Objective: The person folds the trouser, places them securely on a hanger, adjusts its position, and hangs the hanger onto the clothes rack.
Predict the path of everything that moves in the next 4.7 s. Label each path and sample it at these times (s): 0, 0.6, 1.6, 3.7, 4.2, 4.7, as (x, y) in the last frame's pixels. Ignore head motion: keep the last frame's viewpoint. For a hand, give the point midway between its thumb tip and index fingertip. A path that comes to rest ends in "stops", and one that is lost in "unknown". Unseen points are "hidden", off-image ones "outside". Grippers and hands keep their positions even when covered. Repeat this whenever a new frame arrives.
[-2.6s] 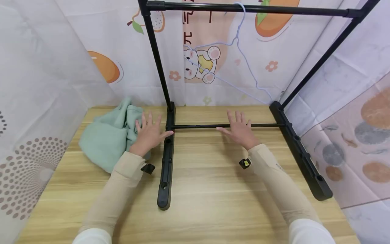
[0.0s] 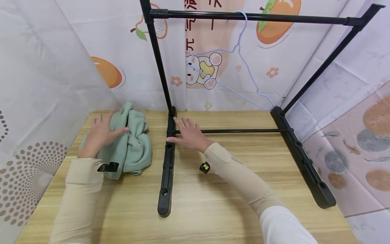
light green trousers: (123, 144) (123, 144) (118, 143) (122, 136) (127, 136) (131, 138)
left hand: (116, 119) (104, 121) (96, 131) unknown
right hand: (168, 128) (155, 130) (136, 136) (129, 135) (138, 132) (145, 135)

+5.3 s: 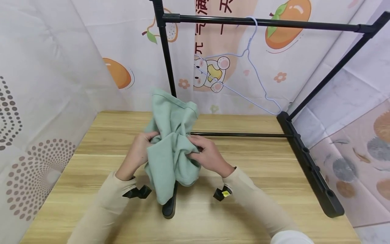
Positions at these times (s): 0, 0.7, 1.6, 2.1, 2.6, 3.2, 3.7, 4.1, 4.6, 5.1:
light green trousers: (171, 146) (182, 152) (176, 151) (173, 153) (169, 154) (170, 154) stops
left hand: (158, 144) (173, 147) (166, 151) (167, 152) (160, 158) (157, 152) (153, 149) (156, 153) (157, 154) (150, 150)
right hand: (182, 146) (192, 156) (186, 154) (180, 155) (178, 154) (193, 140) (190, 139) (188, 139) (184, 141) (200, 134)

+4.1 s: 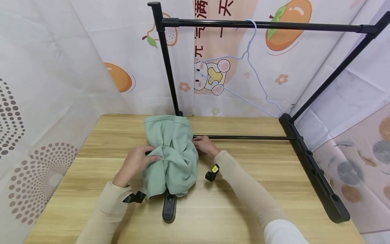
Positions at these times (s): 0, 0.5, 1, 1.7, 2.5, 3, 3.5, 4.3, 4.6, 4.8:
light green trousers: (170, 155) (170, 155) (172, 155) (170, 153) (169, 156) (167, 157) (166, 157) (166, 157) (173, 155) (183, 155)
left hand: (156, 156) (158, 157) (151, 153) (119, 145) (122, 148) (123, 148) (129, 148) (128, 152) (118, 153) (112, 152)
right hand: (189, 142) (185, 144) (200, 137) (241, 146) (225, 144) (194, 135) (186, 136) (191, 144) (209, 135) (237, 136)

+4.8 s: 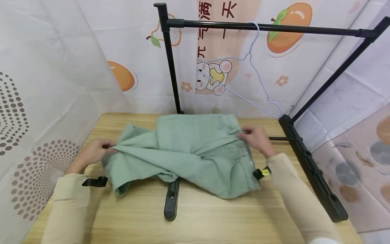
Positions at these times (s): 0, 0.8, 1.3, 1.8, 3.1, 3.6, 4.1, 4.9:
light green trousers: (185, 154) (190, 158) (191, 158) (191, 158) (194, 160) (193, 160) (198, 157) (200, 158)
left hand: (114, 150) (114, 146) (122, 139) (121, 140) (127, 147) (124, 141) (105, 133) (117, 137)
right hand: (238, 135) (255, 161) (254, 151) (254, 153) (256, 155) (260, 160) (275, 156) (272, 161)

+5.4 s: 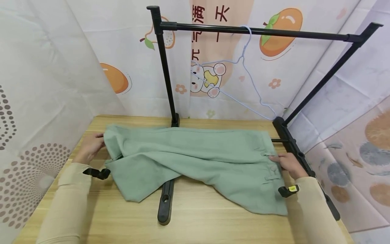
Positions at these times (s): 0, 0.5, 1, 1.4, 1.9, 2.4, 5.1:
right hand: (270, 158) (277, 158) (275, 166) (277, 163) unknown

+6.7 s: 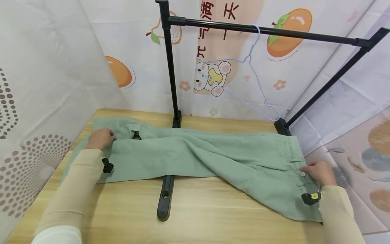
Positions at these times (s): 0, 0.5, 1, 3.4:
right hand: (307, 171) (316, 167) (309, 176) unknown

